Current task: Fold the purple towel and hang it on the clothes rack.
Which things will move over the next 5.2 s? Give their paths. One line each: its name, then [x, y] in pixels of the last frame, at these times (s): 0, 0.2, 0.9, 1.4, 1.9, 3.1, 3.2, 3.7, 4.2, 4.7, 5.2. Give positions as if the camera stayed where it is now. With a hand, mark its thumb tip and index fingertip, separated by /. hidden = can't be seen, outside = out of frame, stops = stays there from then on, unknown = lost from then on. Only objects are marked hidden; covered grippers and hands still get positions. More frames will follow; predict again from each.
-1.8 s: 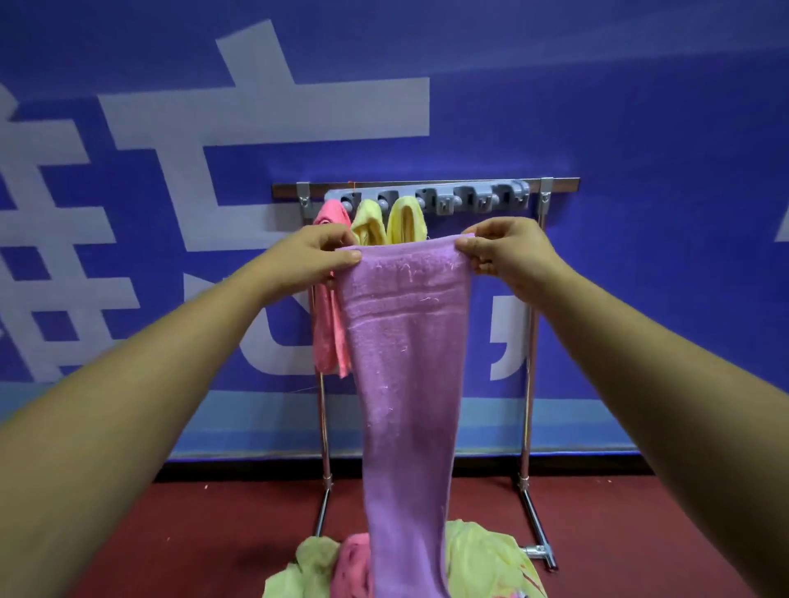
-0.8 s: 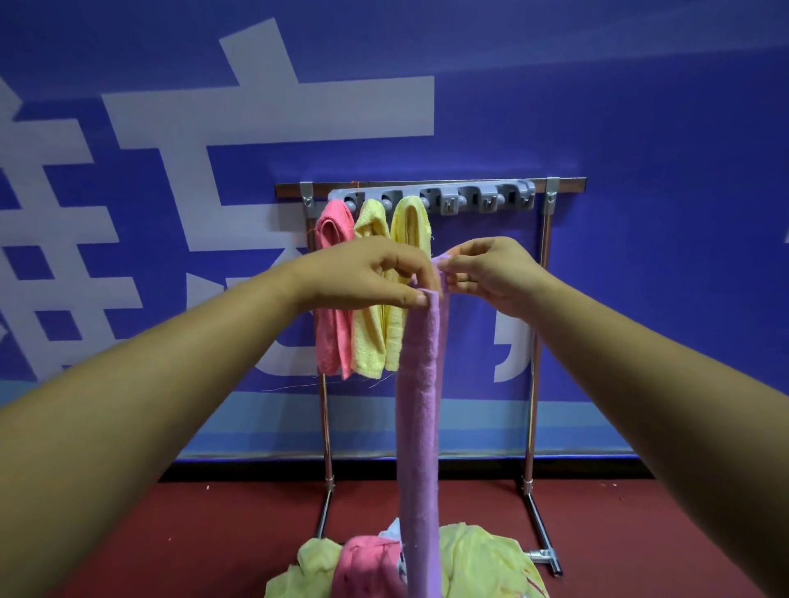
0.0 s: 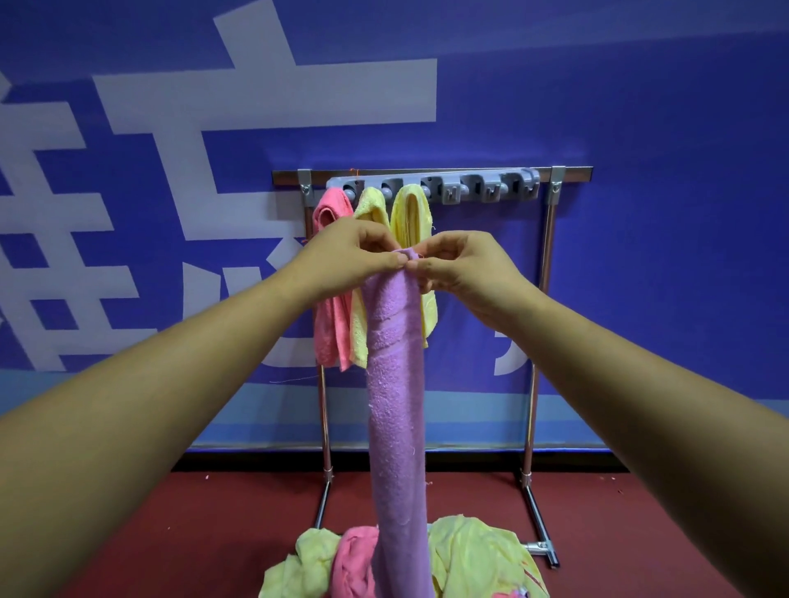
purple towel: [397, 419] [412, 416] [412, 411] [417, 405] [403, 404] [383, 347] [388, 354] [407, 363] [401, 344] [418, 322] [461, 306]
left hand: [410, 257]/[406, 265] [400, 286]/[387, 294] [409, 261]/[403, 250] [415, 245]/[411, 251] [409, 279]/[410, 265] [399, 284]/[408, 278] [406, 284]/[416, 281] [417, 310]/[425, 313] [417, 260]/[426, 260] [433, 265]/[440, 271] [462, 224]/[452, 226]
right hand: [409, 267]/[408, 262] [426, 266]/[423, 263] [440, 247]/[440, 245] [430, 253]/[429, 247] [418, 260]/[427, 263] [451, 368]/[458, 370] [444, 328]/[444, 330] [416, 299]/[427, 307] [450, 268]/[442, 287] [471, 272]/[457, 284] [481, 219]/[492, 222]

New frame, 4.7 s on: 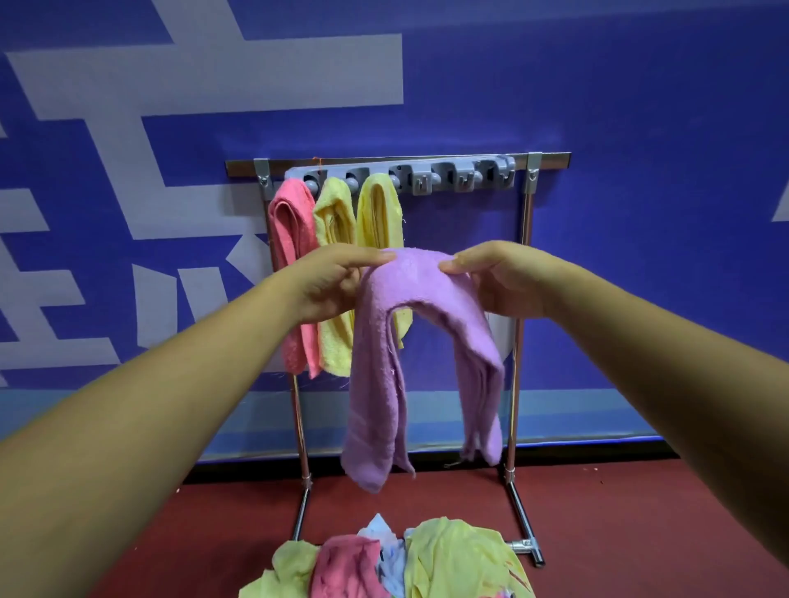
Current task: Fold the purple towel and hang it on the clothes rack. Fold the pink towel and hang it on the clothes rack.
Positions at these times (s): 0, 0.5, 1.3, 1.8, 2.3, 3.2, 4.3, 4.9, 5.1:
purple towel: [385, 327] [439, 272] [415, 237] [414, 247] [419, 251] [402, 327] stops
pink towel: [348, 568] [348, 568] [348, 568] [348, 568] [348, 568] [348, 568] [340, 597] [333, 571] [338, 526]
left hand: [397, 265]/[406, 270] [431, 217]/[420, 219] [410, 167]/[401, 164] [419, 197]/[415, 182] [428, 220]/[419, 181] [380, 384]/[377, 380] [356, 569]/[351, 572] [352, 526]/[359, 520] [357, 465]/[353, 465]
right hand: [440, 271]/[424, 285] [451, 210]/[463, 214] [438, 173]/[442, 173] [426, 197]/[433, 195] [440, 210]/[439, 203] [432, 352]/[444, 354] [370, 589]/[380, 589] [369, 503]/[367, 501] [377, 446]/[374, 447]

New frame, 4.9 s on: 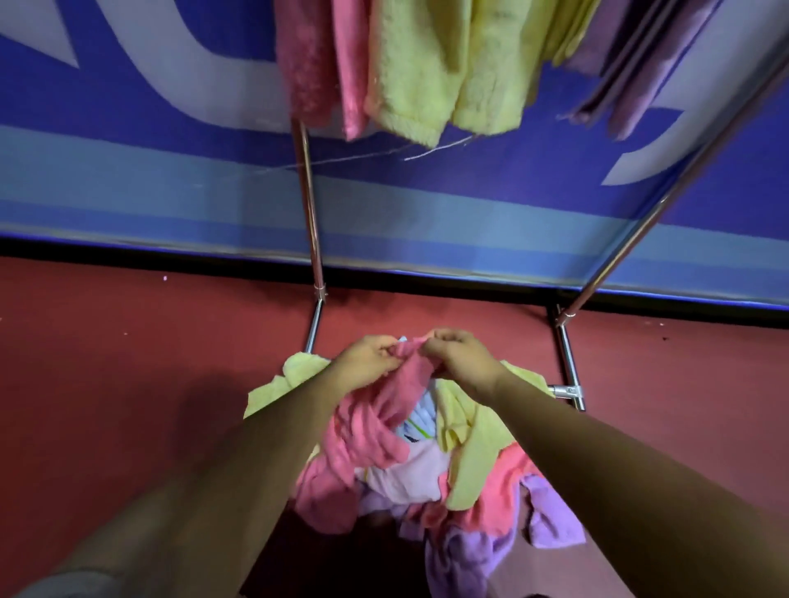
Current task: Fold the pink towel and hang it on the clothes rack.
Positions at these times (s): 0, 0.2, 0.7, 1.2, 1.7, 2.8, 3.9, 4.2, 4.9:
pink towel: [367, 432] [399, 430] outside outside [450, 511] [473, 577] [454, 534] outside hidden
left hand: [387, 368]/[399, 365] [418, 310]/[413, 311] [456, 345]/[430, 350] [488, 333]/[476, 337] [392, 254]/[395, 277] [388, 301]/[422, 316] [412, 327]/[424, 320] [375, 296]/[376, 294] unknown
right hand: [420, 354]/[423, 356] [466, 291]/[466, 295] [518, 335]/[521, 334] [512, 333]/[518, 329] [496, 352]/[523, 361] [523, 330]/[510, 305] [502, 387]/[518, 387] [559, 330]/[564, 334] unknown

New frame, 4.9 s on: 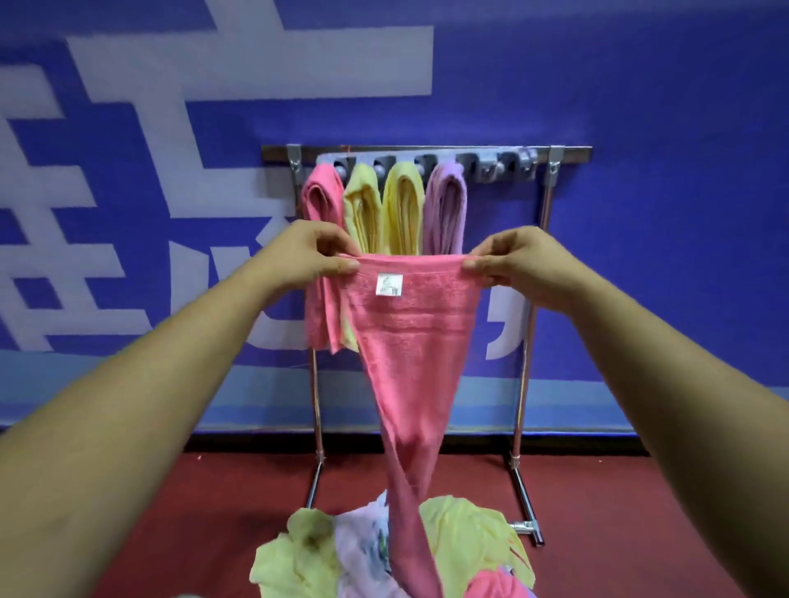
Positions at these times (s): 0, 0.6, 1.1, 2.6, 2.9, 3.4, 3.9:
pink towel: [413, 382] [421, 396] [442, 392] [413, 373] [399, 375] [418, 376] [418, 400]
left hand: [357, 270]/[361, 259] [380, 243]/[360, 245] [390, 274]/[415, 268] [405, 262]/[396, 263] [404, 251]/[384, 249] [408, 241]/[395, 233] [407, 264]/[395, 254]
right hand: [464, 271]/[470, 274] [488, 223]/[491, 232] [479, 234]/[481, 241] [424, 233]/[431, 242] [437, 251]/[441, 255] [439, 228]/[461, 227] [448, 254]/[461, 257]

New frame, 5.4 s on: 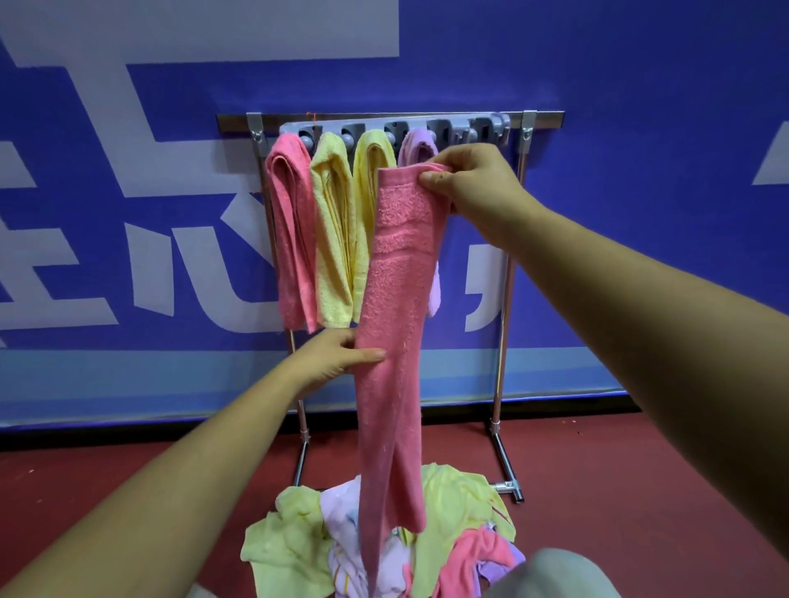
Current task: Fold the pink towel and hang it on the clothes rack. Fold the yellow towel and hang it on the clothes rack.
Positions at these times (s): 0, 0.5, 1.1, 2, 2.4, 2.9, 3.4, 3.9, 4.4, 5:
pink towel: [392, 351] [352, 332] [386, 344] [420, 278] [464, 202] [475, 179] [457, 206] [466, 211] [445, 272] [445, 272]
left hand: [383, 356]/[387, 349] [366, 268]/[378, 259] [377, 327]/[383, 331] [413, 227]/[420, 240] [469, 145]/[473, 143] [452, 129]/[453, 117] [451, 140]/[455, 127] [454, 134]/[459, 128] [445, 253]/[440, 246] [385, 429]/[378, 429]
right hand: [422, 181]/[417, 183] [437, 314]/[443, 316] [407, 240]/[409, 243] [464, 218]/[471, 221] [510, 129]/[509, 144] [484, 127]/[494, 129] [486, 129]/[487, 137] [482, 157]/[480, 160] [471, 233]/[481, 226] [431, 429]/[443, 425]

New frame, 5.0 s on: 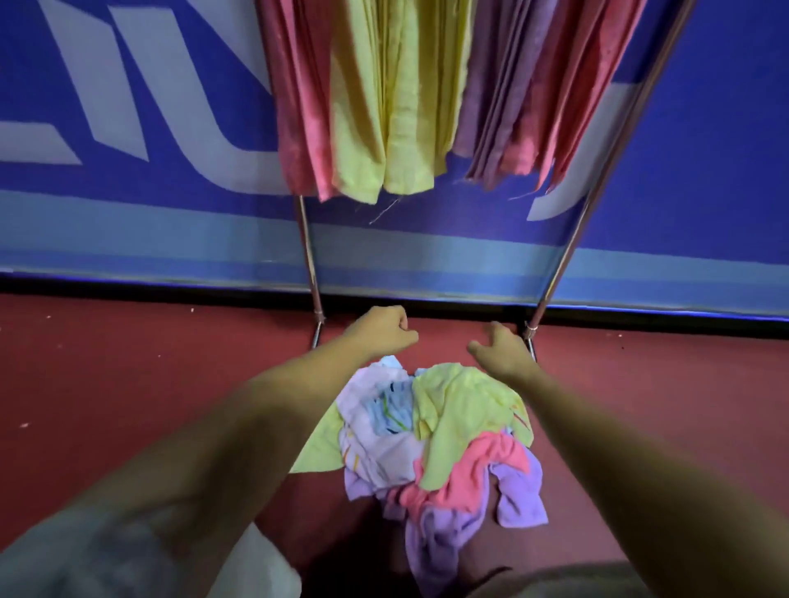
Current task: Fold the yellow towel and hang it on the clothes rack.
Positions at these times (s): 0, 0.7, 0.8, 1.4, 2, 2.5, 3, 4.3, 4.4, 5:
yellow towel: [466, 409] [466, 409] [461, 402] [455, 357] [401, 401] [381, 395] [370, 388] [373, 380] [363, 381] [361, 393]
left hand: [413, 338]/[403, 336] [423, 410]/[433, 394] [422, 412]/[429, 405] [424, 308]/[422, 308] [382, 307]/[380, 313] [389, 317]/[371, 320] [362, 290]/[356, 316] [306, 269]/[308, 279] [309, 271]/[299, 278] [344, 296]/[342, 293]
right hand: [471, 344]/[484, 338] [452, 415]/[457, 405] [457, 418]/[456, 421] [472, 328]/[474, 328] [423, 341]/[424, 342] [394, 328]/[402, 346] [385, 349]/[394, 318] [459, 332]/[456, 338] [466, 330]/[468, 342] [434, 332]/[416, 318]

